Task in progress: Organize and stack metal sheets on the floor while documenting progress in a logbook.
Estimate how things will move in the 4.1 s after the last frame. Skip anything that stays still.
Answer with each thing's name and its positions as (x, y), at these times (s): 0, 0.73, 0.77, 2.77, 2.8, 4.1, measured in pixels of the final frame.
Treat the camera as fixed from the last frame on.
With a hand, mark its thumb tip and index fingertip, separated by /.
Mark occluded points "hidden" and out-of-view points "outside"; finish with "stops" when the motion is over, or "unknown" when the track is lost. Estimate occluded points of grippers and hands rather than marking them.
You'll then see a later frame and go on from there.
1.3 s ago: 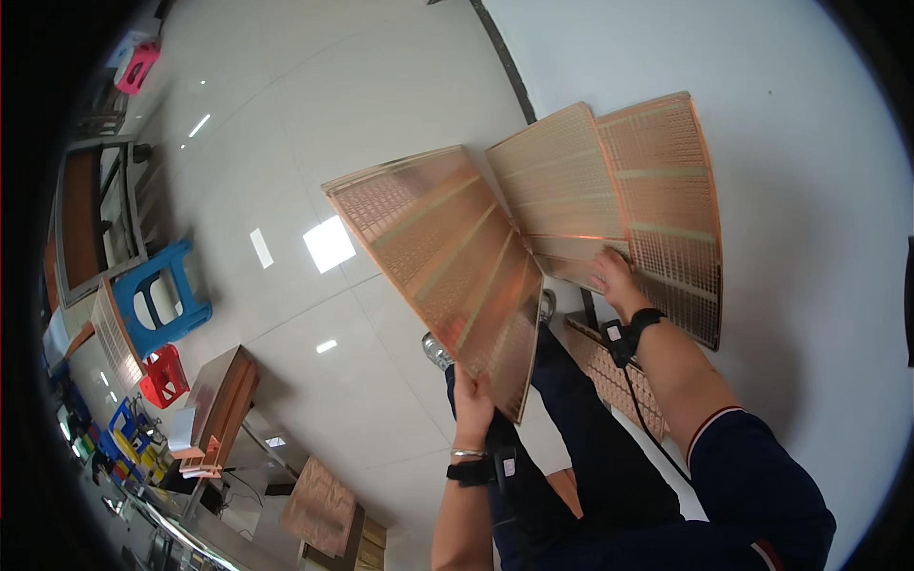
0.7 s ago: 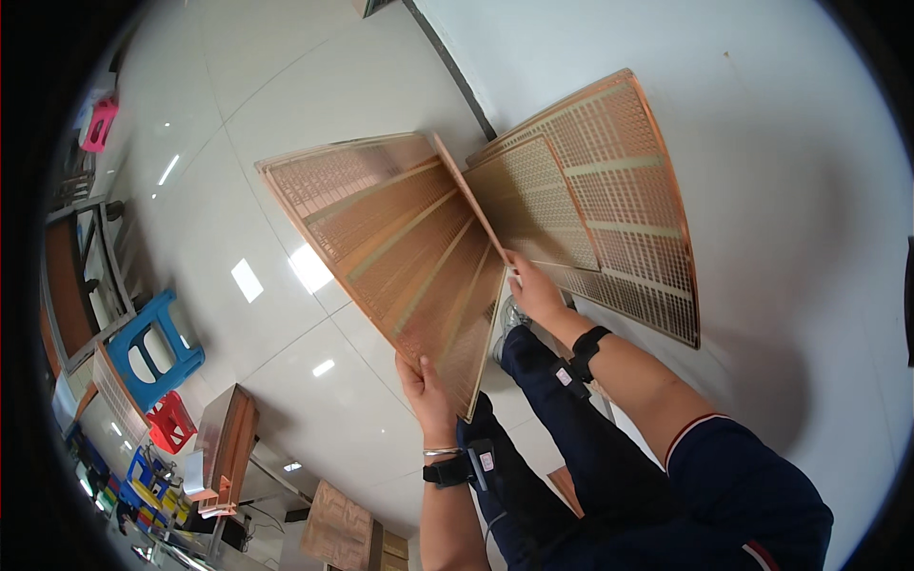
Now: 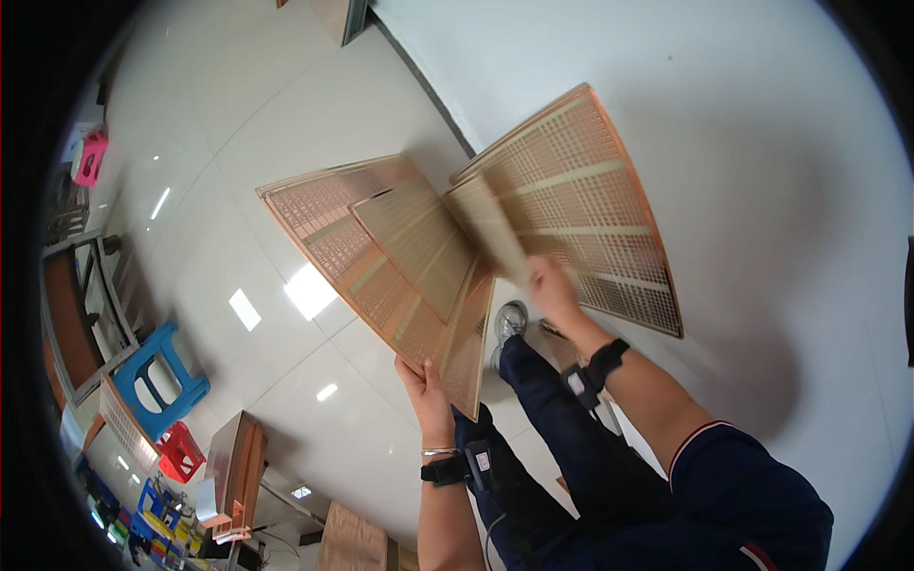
stack of large copper sheets: (374, 271) (384, 266) (384, 267) (352, 267) (353, 266) (324, 219)
small copper sheet: (417, 248) (406, 216) (406, 216) hidden hidden hidden
small copper sheet: (491, 228) (455, 263) (455, 264) (423, 270) (423, 269) hidden
large patterned copper sheet: (583, 207) (571, 222) (572, 223) (481, 266) (476, 266) (433, 299)
left hand: (427, 361)/(407, 345) (454, 353)/(424, 328) (453, 354)/(423, 329) (444, 359)/(410, 335) (443, 359)/(409, 335) (452, 360)/(418, 336)
right hand: (530, 280)/(530, 257) (639, 346)/(651, 315) (638, 347)/(649, 316) (541, 373)/(532, 344) (541, 372)/(533, 343) (474, 404)/(466, 378)

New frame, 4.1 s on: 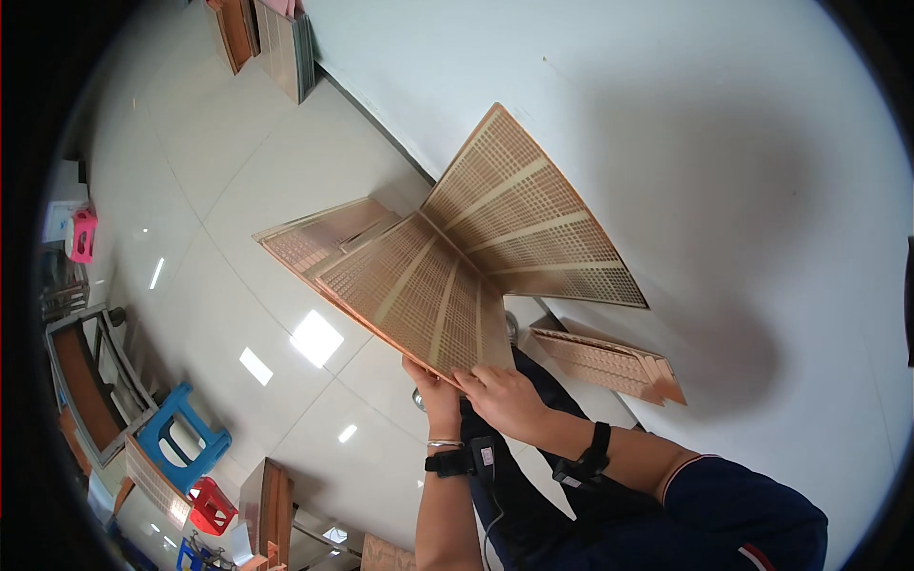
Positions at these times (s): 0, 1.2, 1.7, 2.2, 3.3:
stack of large copper sheets: (317, 248) (399, 279) (351, 239) (452, 219) (641, 348)
bunch of large patterned copper sheets: (523, 221) (500, 236) (436, 276) (525, 206) hidden
left hand: (450, 360)/(416, 344) (489, 348)/(463, 332) (482, 350)/(456, 338) (550, 288)/(518, 262) outside
right hand: (474, 395)/(462, 371) (577, 290)/(571, 272) (492, 369)/(475, 343) (573, 286)/(567, 257) (652, 369)/(634, 355)

